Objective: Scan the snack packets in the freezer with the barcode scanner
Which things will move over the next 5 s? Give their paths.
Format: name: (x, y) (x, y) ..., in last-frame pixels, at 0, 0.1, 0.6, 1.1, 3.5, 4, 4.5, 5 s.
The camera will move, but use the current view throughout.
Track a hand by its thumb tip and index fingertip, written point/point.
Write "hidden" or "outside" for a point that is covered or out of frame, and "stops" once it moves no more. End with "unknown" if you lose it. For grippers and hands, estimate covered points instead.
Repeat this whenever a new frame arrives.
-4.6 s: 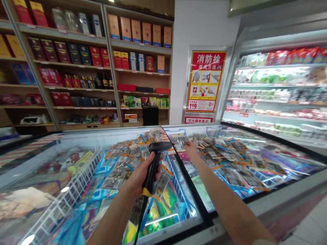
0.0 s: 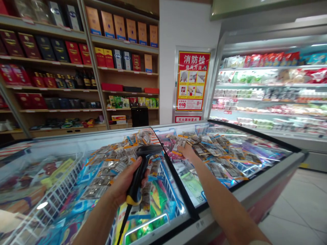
black and yellow barcode scanner: (141, 170) (140, 170) (137, 169) (132, 165) (139, 170) (138, 170) (136, 169) (136, 169)
left hand: (143, 160)/(148, 165) (142, 160)/(148, 165) (139, 158)/(146, 163) (132, 155)/(139, 161) (141, 158)/(147, 164) (141, 159)/(147, 164) (137, 158)/(144, 162) (138, 158)/(145, 162)

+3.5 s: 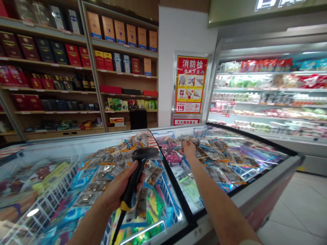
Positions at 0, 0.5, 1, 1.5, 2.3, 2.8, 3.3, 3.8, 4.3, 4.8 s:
orange-edged snack packet: (153, 174) (153, 174) (153, 174) (151, 173) (171, 152) (169, 151) (171, 150) (178, 146) (184, 143) (190, 143)

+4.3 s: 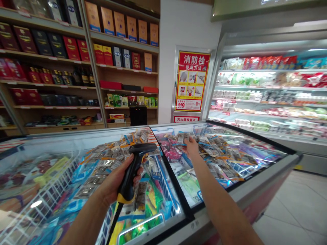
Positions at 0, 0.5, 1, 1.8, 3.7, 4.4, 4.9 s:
black and yellow barcode scanner: (133, 169) (133, 169) (127, 166) (128, 166) (138, 172) (133, 170) (127, 169)
blue-edged snack packet: (140, 197) (140, 197) (140, 197) (152, 167) hidden hidden hidden
left hand: (135, 157)/(144, 161) (135, 157)/(142, 162) (128, 154)/(136, 160) (129, 154)/(135, 162) (141, 159)/(147, 166) (136, 158)/(141, 166) (132, 157)/(136, 165)
right hand: (185, 139)/(187, 136) (189, 140)/(194, 136) (180, 143)/(181, 139) (160, 162)/(161, 153) unknown

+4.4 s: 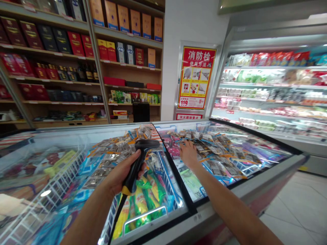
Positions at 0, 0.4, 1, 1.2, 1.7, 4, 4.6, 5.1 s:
black and yellow barcode scanner: (138, 163) (133, 163) (133, 163) (133, 163) (136, 163) (125, 155) (112, 152) (109, 152)
orange-edged snack packet: hidden hidden hidden hidden hidden (133, 173) (133, 173) (137, 166)
left hand: (141, 152)/(145, 160) (137, 151)/(141, 159) (137, 152)/(140, 160) (138, 151)/(140, 160) (138, 151)/(141, 161) (127, 143)/(135, 148) (117, 141)/(121, 148) (112, 140)/(118, 146)
right hand: (181, 150)/(179, 146) (177, 149)/(175, 145) (163, 149)/(160, 149) (171, 148)/(168, 147) unknown

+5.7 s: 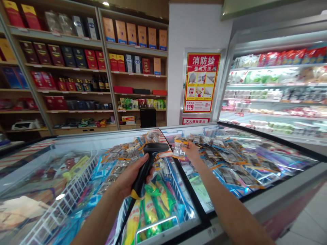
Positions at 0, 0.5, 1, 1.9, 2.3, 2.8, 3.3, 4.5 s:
black and yellow barcode scanner: (146, 167) (145, 168) (141, 165) (129, 161) (127, 161) (133, 162) (139, 165) (136, 167)
orange-edged snack packet: (180, 148) (187, 150) (192, 151) hidden hidden hidden hidden hidden
orange-edged snack packet: hidden hidden (155, 161) (150, 162) (150, 163) (169, 147) (171, 147) hidden
left hand: (149, 155)/(154, 164) (149, 156)/(153, 165) (145, 155)/(148, 161) (134, 149)/(136, 156) (131, 150)/(135, 157) (136, 151)/(141, 159) (142, 154)/(147, 162) (139, 157)/(143, 163)

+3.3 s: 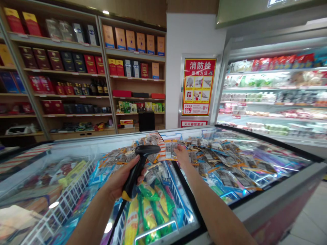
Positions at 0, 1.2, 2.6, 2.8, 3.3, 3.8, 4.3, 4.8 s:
black and yellow barcode scanner: (137, 169) (134, 171) (133, 178) (141, 181) (139, 179) (142, 179) (143, 181) (138, 178)
orange-edged snack packet: hidden hidden (167, 151) (179, 153) (173, 177) (176, 170) (178, 155) (182, 152)
left hand: (140, 158)/(146, 166) (138, 161)/(141, 167) (137, 165)/(141, 173) (146, 168)/(150, 176) (143, 168)/(148, 175) (144, 168)/(150, 175) (146, 169)/(152, 175) (141, 166)/(147, 172)
right hand: (174, 149)/(172, 147) (190, 154)/(190, 150) (173, 145)/(172, 146) (179, 144)/(180, 145) (173, 153)/(176, 162) (176, 159)/(180, 159) (182, 148)/(182, 148) (186, 144)/(185, 145)

